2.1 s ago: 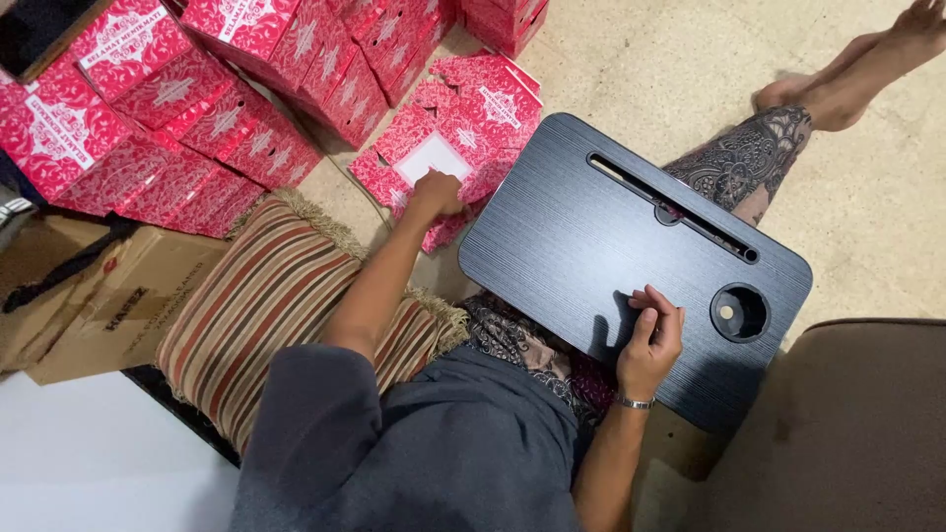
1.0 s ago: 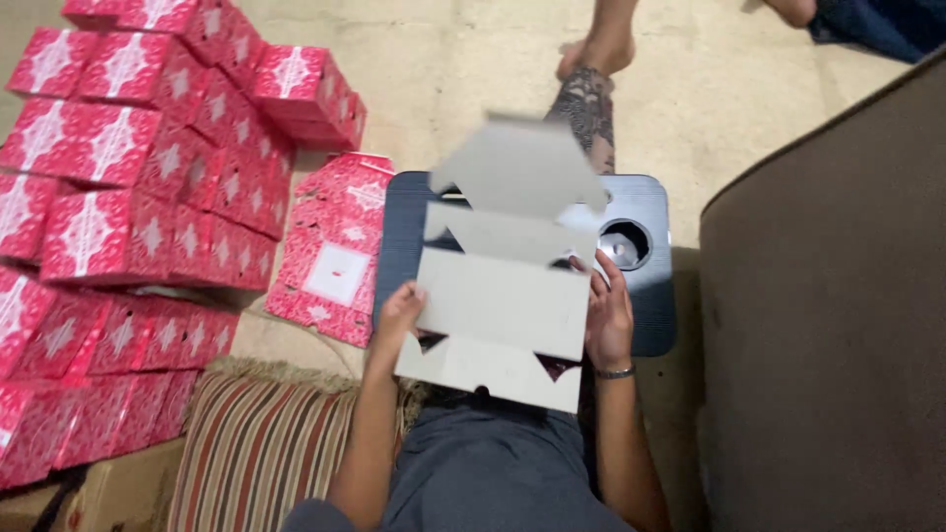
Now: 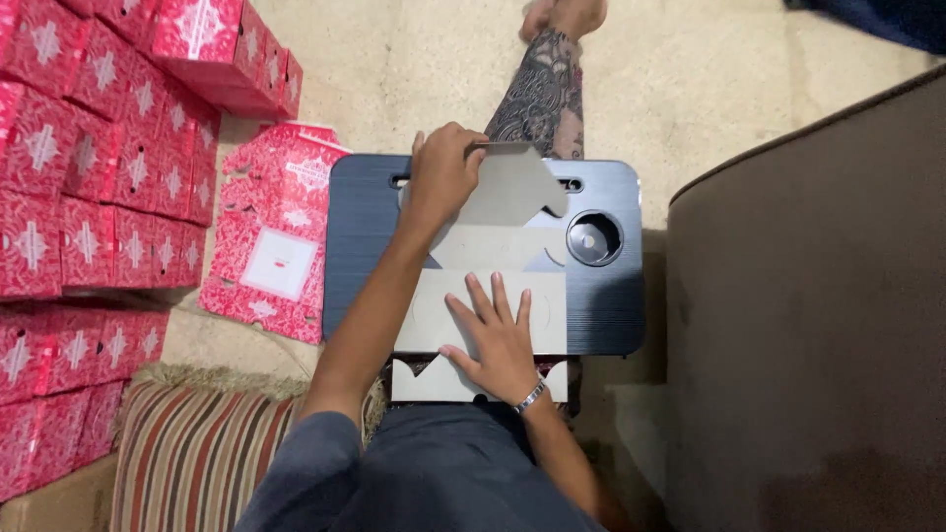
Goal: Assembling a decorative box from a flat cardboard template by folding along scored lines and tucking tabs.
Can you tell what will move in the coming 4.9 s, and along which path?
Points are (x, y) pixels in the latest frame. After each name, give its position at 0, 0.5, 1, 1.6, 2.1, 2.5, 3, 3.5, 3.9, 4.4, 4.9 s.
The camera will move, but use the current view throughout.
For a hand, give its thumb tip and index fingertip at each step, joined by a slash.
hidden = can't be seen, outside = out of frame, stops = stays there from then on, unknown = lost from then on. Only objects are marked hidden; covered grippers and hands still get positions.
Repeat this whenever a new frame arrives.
pink patterned cardboard box template: (482, 275) (483, 305) (484, 312) (482, 310) (478, 314) (479, 309) (487, 301) (486, 293) (484, 291) stops
left hand: (481, 151)/(486, 141) (481, 305)/(489, 288) (461, 291)/(466, 242) (468, 295)/(459, 234) (486, 337)/(472, 251) (482, 306)/(479, 267) (483, 284)/(482, 273) (483, 334)/(481, 323) (470, 343)/(470, 333) (455, 276)/(459, 253) (455, 259)/(446, 211)
right hand: (440, 349)/(449, 299) (444, 348)/(455, 308) (455, 283)/(457, 250) (465, 261)/(459, 232) (506, 258)/(508, 226) (483, 325)/(483, 335) (435, 379)/(436, 330) (446, 417)/(430, 380) (453, 298)/(449, 260) (456, 260)/(454, 230) (462, 262)/(472, 219)

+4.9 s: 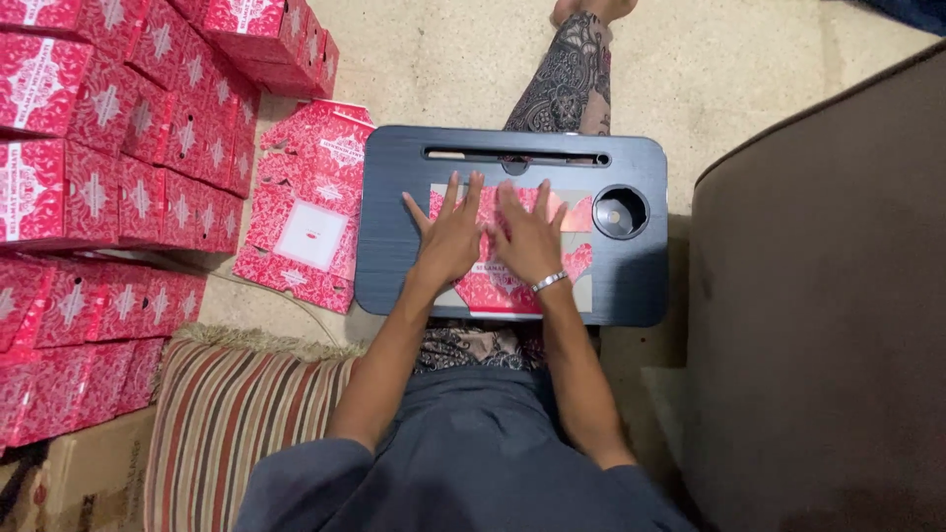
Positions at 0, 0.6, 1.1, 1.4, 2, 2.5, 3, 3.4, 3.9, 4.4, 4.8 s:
pink patterned cardboard box template: (510, 250) (504, 255) (509, 247) (511, 235) (517, 193) (518, 220) (523, 219) (512, 189) (515, 182) (511, 184) (509, 187)
left hand: (484, 223)/(477, 174) (437, 238)/(463, 199) (431, 225)/(449, 200) (430, 162)/(434, 179) (437, 157)/(432, 139) (503, 347)/(523, 274) (499, 292)/(501, 287) (494, 252)/(488, 234) (511, 251)/(521, 230) (510, 255)/(512, 237) (492, 263)/(508, 247)
right hand: (490, 227)/(501, 186) (570, 231)/(573, 190) (578, 229)/(577, 204) (594, 182)/(590, 172) (608, 175)/(611, 158) (603, 173)/(605, 159) (610, 169)/(607, 159) (614, 166)/(606, 158) (604, 168)/(602, 158) (503, 277)/(509, 280) (500, 274)/(507, 279)

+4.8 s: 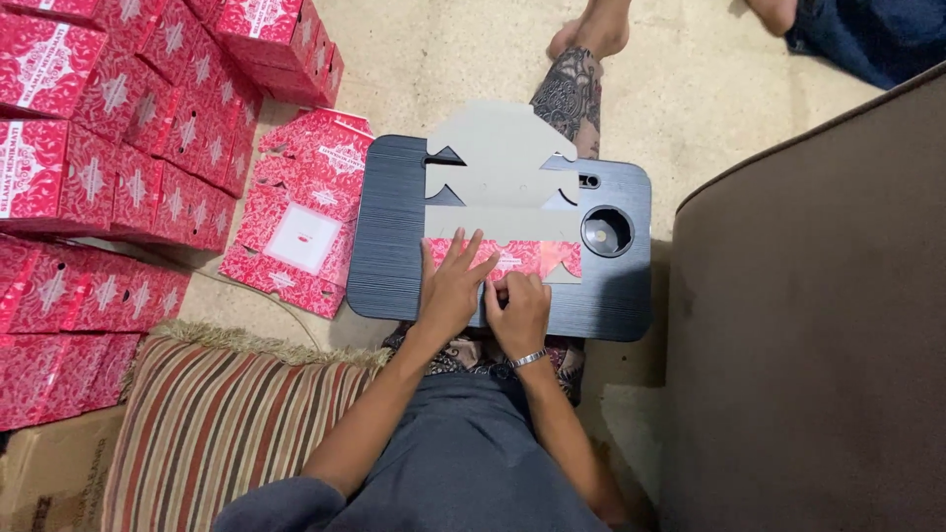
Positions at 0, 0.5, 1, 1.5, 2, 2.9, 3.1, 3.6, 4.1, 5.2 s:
pink patterned cardboard box template: (503, 201) (504, 198) (504, 200) (505, 201) (500, 201) (487, 201) (486, 201) (486, 199) (487, 213) (482, 206)
left hand: (482, 274)/(498, 259) (480, 278)/(500, 256) (474, 275)/(471, 234) (476, 274)/(466, 239) (448, 287)/(456, 294) (510, 276)/(518, 251) (514, 277)/(519, 249) (513, 281)/(518, 249) (514, 303)/(516, 263) (506, 305)/(516, 243)
right hand: (489, 284)/(496, 290) (494, 287)/(501, 292) (527, 284)/(536, 294) (544, 284)/(552, 295) (552, 278)/(556, 311) (498, 325)/(512, 289) (484, 335)/(511, 297) (500, 301)/(529, 263) (544, 288)/(582, 252) (495, 296)/(521, 257)

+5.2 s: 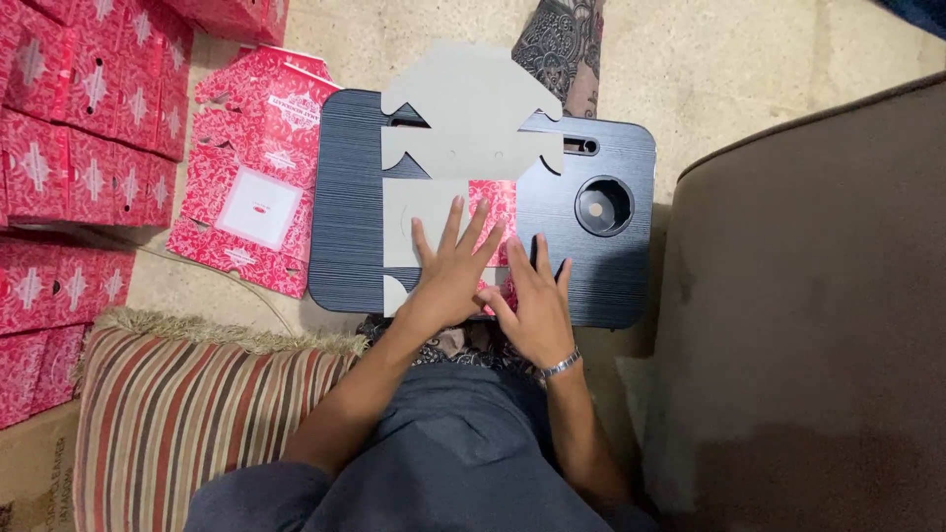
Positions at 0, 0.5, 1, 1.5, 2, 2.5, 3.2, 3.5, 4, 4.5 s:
pink patterned cardboard box template: (461, 183) (461, 192) (458, 195) (460, 194) (456, 200) (461, 194) (461, 190) (461, 196) (462, 200) (451, 237)
left hand: (491, 294)/(502, 224) (492, 297)/(493, 237) (483, 294)/(496, 230) (481, 299)/(502, 231) (506, 296)/(501, 232) (499, 297)/(502, 231) (492, 298)/(501, 231) (517, 342)/(510, 264) (485, 303)/(512, 300) (500, 390)/(513, 342)
right hand: (478, 291)/(507, 242) (468, 226)/(505, 186) (469, 248)/(502, 207) (474, 297)/(505, 252) (468, 372)/(502, 316) (468, 326)/(510, 261) (477, 244)/(498, 201) (491, 237)/(501, 201) (500, 240)/(498, 204) (485, 288)/(492, 243)

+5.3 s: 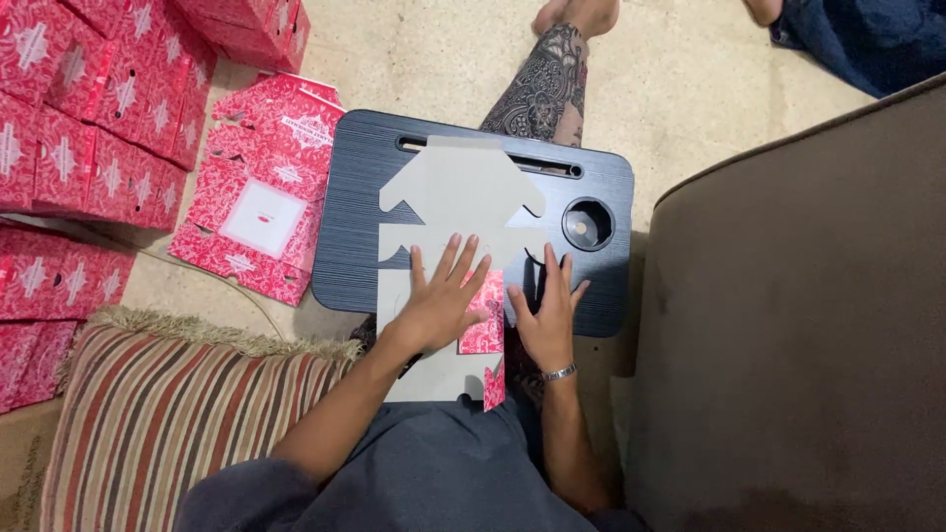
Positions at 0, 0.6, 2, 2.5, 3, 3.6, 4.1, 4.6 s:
left hand: (490, 313)/(488, 259) (467, 312)/(480, 231) (466, 313)/(488, 251) (473, 314)/(485, 249) (469, 319)/(490, 257) (493, 329)/(494, 271) (490, 328)/(492, 271) (487, 319)/(497, 219)
right hand: (510, 286)/(546, 245) (467, 301)/(482, 268) (472, 302)/(508, 253) (469, 269)/(503, 229) (472, 307)/(501, 266) (514, 269)/(553, 229) (474, 269)/(496, 226) (487, 270)/(483, 239)

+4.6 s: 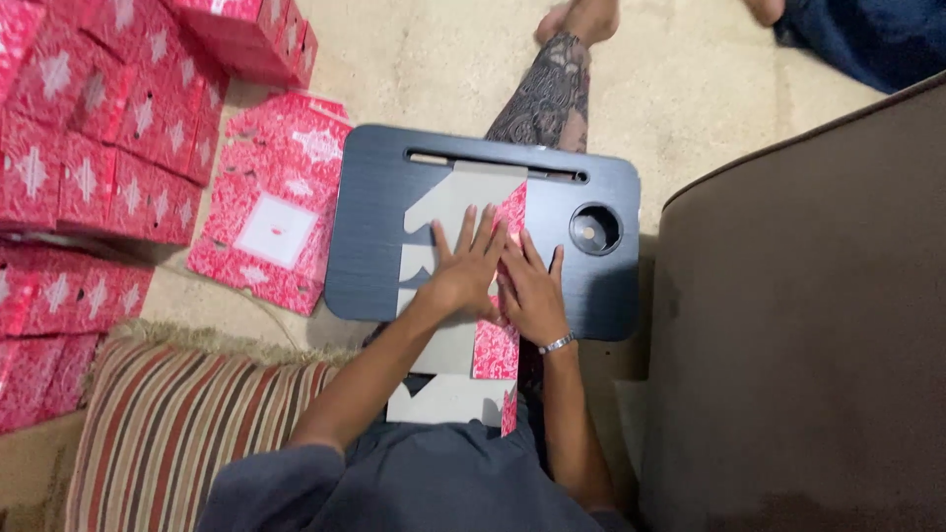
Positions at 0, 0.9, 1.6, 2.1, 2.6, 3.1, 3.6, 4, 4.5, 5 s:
pink patterned cardboard box template: (461, 296) (461, 293) (463, 297) (461, 281) (478, 233) (482, 211) (471, 194) (470, 195) (473, 193) (478, 203)
left hand: (497, 324)/(504, 224) (509, 327)/(501, 225) (494, 319)/(504, 225) (488, 283)/(501, 217) (404, 326)/(388, 330) (434, 323)/(423, 335) (482, 325)/(482, 304) (480, 371)/(473, 315) (496, 358)/(475, 288) (470, 309)/(417, 246)
right hand: (496, 275)/(491, 245) (498, 221)/(525, 192) (490, 271)/(519, 236) (483, 280)/(498, 243) (492, 235)/(515, 197) (542, 239)/(554, 198) (493, 290)/(503, 247) (488, 298)/(476, 264) (482, 298)/(475, 262) (466, 317)/(467, 274)

